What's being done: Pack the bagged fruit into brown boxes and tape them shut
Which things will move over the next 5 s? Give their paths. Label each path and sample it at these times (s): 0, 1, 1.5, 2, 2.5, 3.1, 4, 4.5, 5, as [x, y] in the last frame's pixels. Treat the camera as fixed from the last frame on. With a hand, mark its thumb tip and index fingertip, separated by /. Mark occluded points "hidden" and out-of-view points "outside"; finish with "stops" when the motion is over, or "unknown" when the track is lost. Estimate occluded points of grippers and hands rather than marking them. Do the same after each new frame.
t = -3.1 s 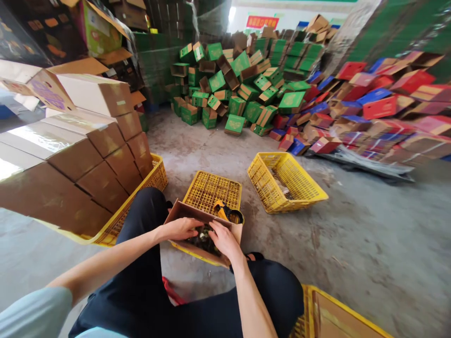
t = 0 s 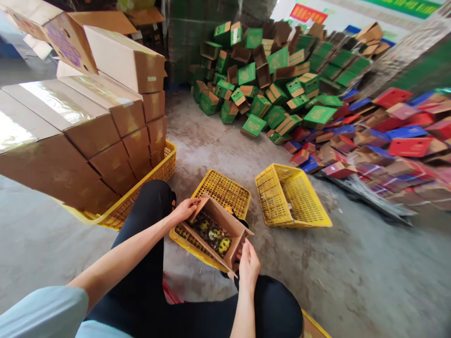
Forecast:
left hand: [195, 206]/[201, 200] [199, 211]/[200, 202] [200, 213]/[200, 203] [200, 213]/[199, 204] [200, 213]/[199, 204] [201, 213]/[200, 204] [201, 206]/[199, 203] [201, 214]/[200, 200] [198, 216]/[200, 203]
right hand: [246, 243]/[245, 239] [244, 240]/[245, 239] [242, 241]/[244, 239] [241, 245]/[238, 240] [239, 245]/[235, 241] [239, 258]/[234, 240] [232, 251]/[237, 239] [230, 249]/[242, 239] [235, 245]/[259, 239]

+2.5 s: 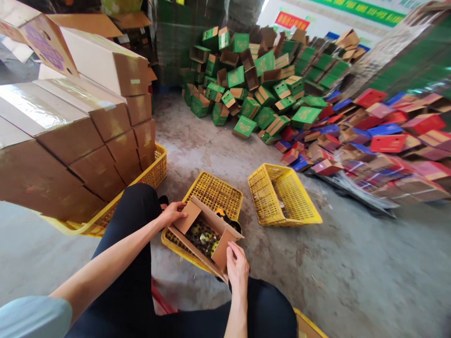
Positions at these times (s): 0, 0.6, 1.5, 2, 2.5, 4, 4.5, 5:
left hand: [190, 216]/[189, 207] [191, 215]/[190, 207] [190, 208]/[189, 205] [190, 216]/[190, 202] [188, 219]/[190, 205] [186, 218]/[191, 198] [185, 218]/[190, 204] [187, 214]/[189, 205]
right hand: [229, 246]/[226, 242] [230, 260]/[225, 241] [222, 252]/[228, 240] [221, 251]/[234, 239] [225, 246]/[250, 239] [237, 245]/[237, 243] [233, 246]/[234, 246] [232, 246]/[231, 245]

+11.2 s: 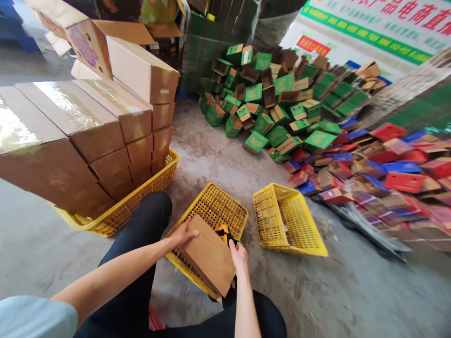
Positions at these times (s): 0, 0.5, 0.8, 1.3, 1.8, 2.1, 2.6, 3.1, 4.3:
yellow tape dispenser: [227, 238] [233, 232] [237, 228] [210, 243] [214, 244] [214, 245] [216, 244] [213, 243] [210, 238]
left hand: [201, 233]/[198, 219] [204, 233]/[202, 216] [203, 233]/[200, 216] [202, 234]/[198, 217] [195, 213]/[193, 208] [197, 212]/[197, 227] [204, 225]/[200, 225] [204, 221]/[199, 225] [195, 214]/[193, 217]

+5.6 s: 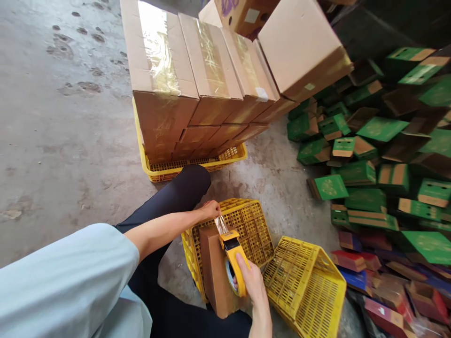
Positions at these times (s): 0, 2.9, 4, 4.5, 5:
yellow tape dispenser: [235, 264] [236, 268] [237, 288] [238, 290] hidden
left hand: [218, 215]/[219, 216] [212, 253]/[232, 233] [215, 272]/[232, 240] [210, 281]/[235, 253] [208, 276]/[234, 255]
right hand: [237, 252]/[236, 267] [238, 257]/[236, 270] [239, 277]/[238, 291] [242, 283]/[237, 291] unknown

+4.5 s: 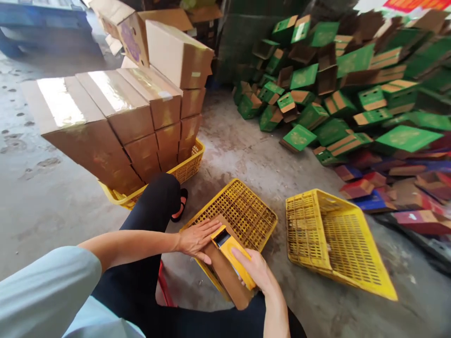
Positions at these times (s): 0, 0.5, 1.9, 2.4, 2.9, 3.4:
yellow tape dispenser: [234, 257] hidden [248, 286] [256, 296] [254, 286] [255, 290]
left hand: [211, 266]/[223, 229] [210, 265]/[224, 231] [211, 272]/[233, 240] [211, 273]/[233, 242] [213, 268]/[236, 248] [211, 261]/[234, 246]

